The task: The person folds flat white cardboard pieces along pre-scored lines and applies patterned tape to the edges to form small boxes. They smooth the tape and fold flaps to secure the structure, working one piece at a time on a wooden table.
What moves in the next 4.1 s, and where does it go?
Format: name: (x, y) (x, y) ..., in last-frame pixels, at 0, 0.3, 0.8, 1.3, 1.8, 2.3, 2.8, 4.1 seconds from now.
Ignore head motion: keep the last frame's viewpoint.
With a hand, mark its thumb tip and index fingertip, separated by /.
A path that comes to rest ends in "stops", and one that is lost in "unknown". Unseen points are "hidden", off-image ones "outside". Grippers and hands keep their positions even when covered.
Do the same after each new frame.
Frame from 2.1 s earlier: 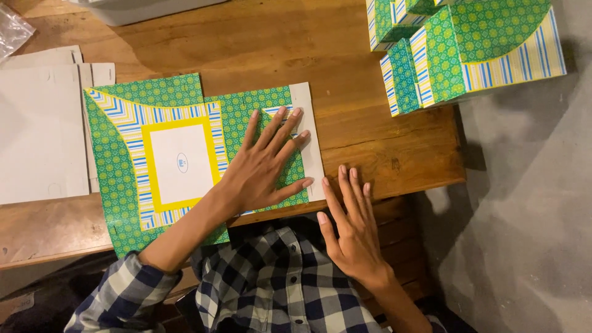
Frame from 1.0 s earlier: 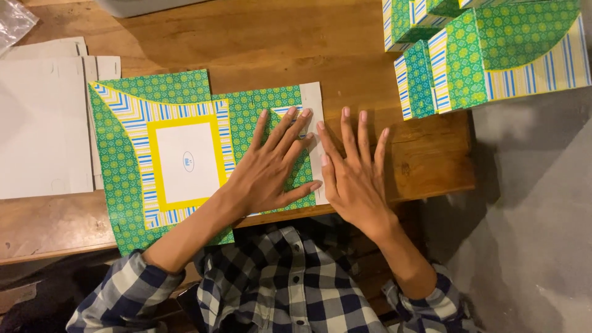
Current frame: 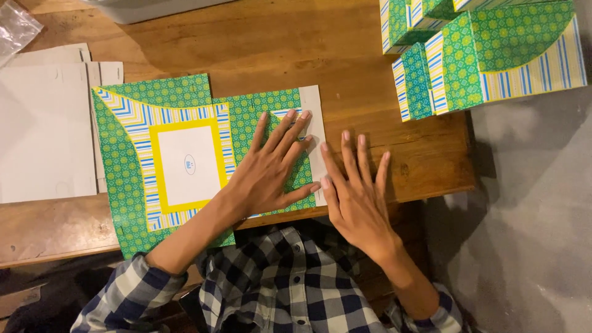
left hand: (323, 186)/(314, 139) (322, 188)/(312, 140) (322, 188)/(310, 140) (322, 186)/(314, 137) (322, 188)/(316, 138) (321, 189)/(312, 140) (322, 189)/(311, 140) (166, 263)/(128, 216)
right hand: (324, 181)/(321, 144) (329, 204)/(326, 169) (327, 203)/(324, 168) (325, 172)/(318, 138) (320, 134)/(313, 100) (323, 181)/(320, 145) (328, 212)/(326, 177) (340, 169)/(331, 148)

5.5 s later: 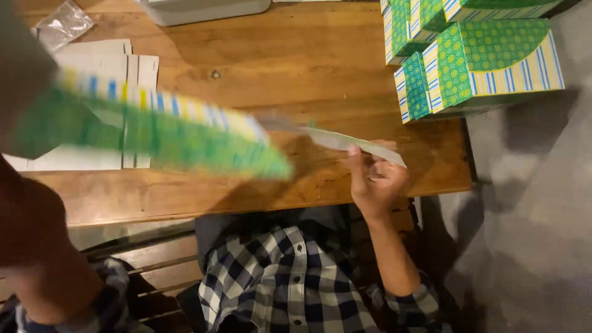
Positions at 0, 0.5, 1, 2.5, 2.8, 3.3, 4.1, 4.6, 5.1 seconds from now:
green patterned cardboard box blank with white inside: (204, 130) (252, 58) (270, 83) (258, 78) (258, 76) (261, 78) (258, 82) (261, 84) (263, 83)
right hand: (343, 150)/(355, 151) (309, 167)/(313, 164) (301, 171)/(305, 176) (325, 165)/(321, 171) (330, 165)/(325, 167) (339, 169)/(342, 165) (317, 182)/(317, 172) (320, 174)/(331, 148) (313, 184)/(332, 144)

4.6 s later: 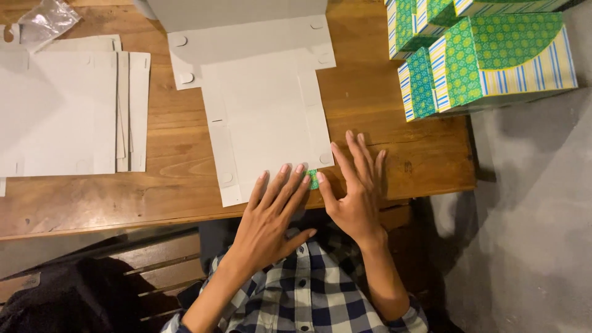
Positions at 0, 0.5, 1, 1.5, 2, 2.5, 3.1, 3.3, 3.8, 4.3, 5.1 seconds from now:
left hand: (317, 230)/(313, 176) (311, 229)/(310, 180) (310, 226)/(309, 178) (309, 227)/(306, 178) (308, 224)/(307, 180) (305, 225)/(307, 180) (304, 229)/(307, 182) (304, 229)/(308, 182) (300, 226)/(307, 184) (301, 220)/(307, 181) (261, 217)/(258, 199)
right hand: (320, 172)/(332, 146) (313, 183)/(332, 142) (312, 166)/(338, 130) (310, 211)/(310, 178) (306, 219)/(312, 181) (301, 199)/(309, 163) (310, 218)/(312, 187) (310, 219)/(314, 188) (303, 204)/(308, 172) (307, 220)/(311, 185) (295, 200)/(296, 169)

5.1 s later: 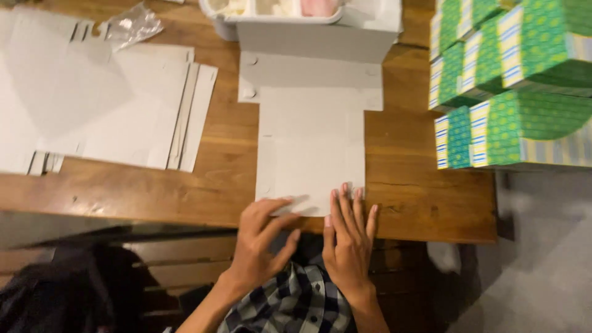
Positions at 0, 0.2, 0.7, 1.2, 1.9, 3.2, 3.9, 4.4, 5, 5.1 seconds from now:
left hand: (297, 232)/(298, 214) (277, 235)/(264, 210) (274, 234)/(248, 208) (286, 235)/(269, 207) (287, 227)/(287, 202) (279, 204)/(284, 159) (279, 204)/(286, 156) (279, 192)/(286, 157) (277, 205)/(290, 186) (273, 204)/(286, 191)
right hand: (328, 221)/(332, 192) (324, 220)/(331, 190) (321, 220)/(331, 190) (321, 218)/(331, 188) (319, 215)/(324, 189) (290, 223)/(285, 194) (290, 221)/(286, 192) (291, 220)/(286, 192) (347, 212)/(325, 198) (356, 206)/(332, 200)

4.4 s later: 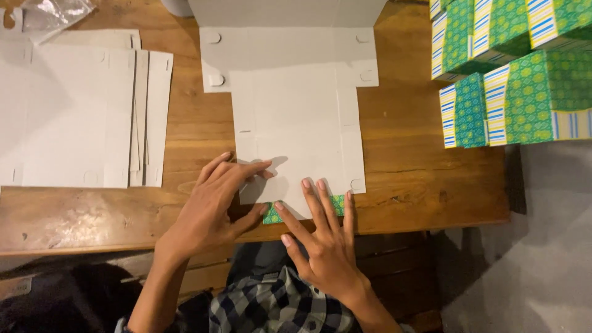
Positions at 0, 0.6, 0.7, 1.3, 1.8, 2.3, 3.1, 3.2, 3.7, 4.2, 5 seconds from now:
green patterned cardboard box blank with white inside: (293, 91) (294, 106) (294, 105) (297, 106) (299, 104) (299, 103) (299, 100) stops
left hand: (267, 206)/(270, 164) (266, 220)/(279, 197) (261, 220)/(274, 203) (259, 207)/(252, 201) (265, 197)/(262, 174) (265, 196)/(267, 172) (271, 204)/(264, 178) (286, 209)/(279, 179) (331, 241)/(340, 197) (322, 245)/(338, 188) (321, 234)/(337, 188)
right hand: (284, 234)/(275, 203) (348, 218)/(321, 205) (357, 210)/(330, 207) (359, 196)/(366, 201) (347, 181)/(362, 188) (331, 197)/(345, 183) (342, 205)/(339, 184) (342, 205)/(339, 185) (346, 206)/(340, 185) (341, 224)/(344, 190) (340, 210)/(340, 170)

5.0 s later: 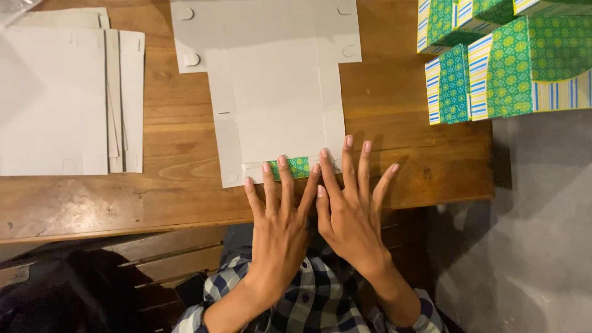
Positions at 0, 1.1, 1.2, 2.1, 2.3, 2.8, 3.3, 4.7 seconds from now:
green patterned cardboard box blank with white inside: (273, 78) (273, 70) (273, 71) (264, 69) (268, 69) stops
left hand: (305, 214)/(318, 168) (308, 213)/(317, 169) (303, 215)/(318, 170) (238, 186)/(238, 154) (247, 169)/(243, 153) (244, 169)/(240, 154) (245, 185)/(246, 159) (250, 192)/(246, 170)
right hand: (321, 190)/(320, 150) (317, 198)/(324, 159) (318, 191)/(323, 153) (262, 212)/(258, 176) (262, 210)/(258, 175) (262, 211)/(258, 175) (262, 210)/(258, 174) (325, 180)/(334, 155)

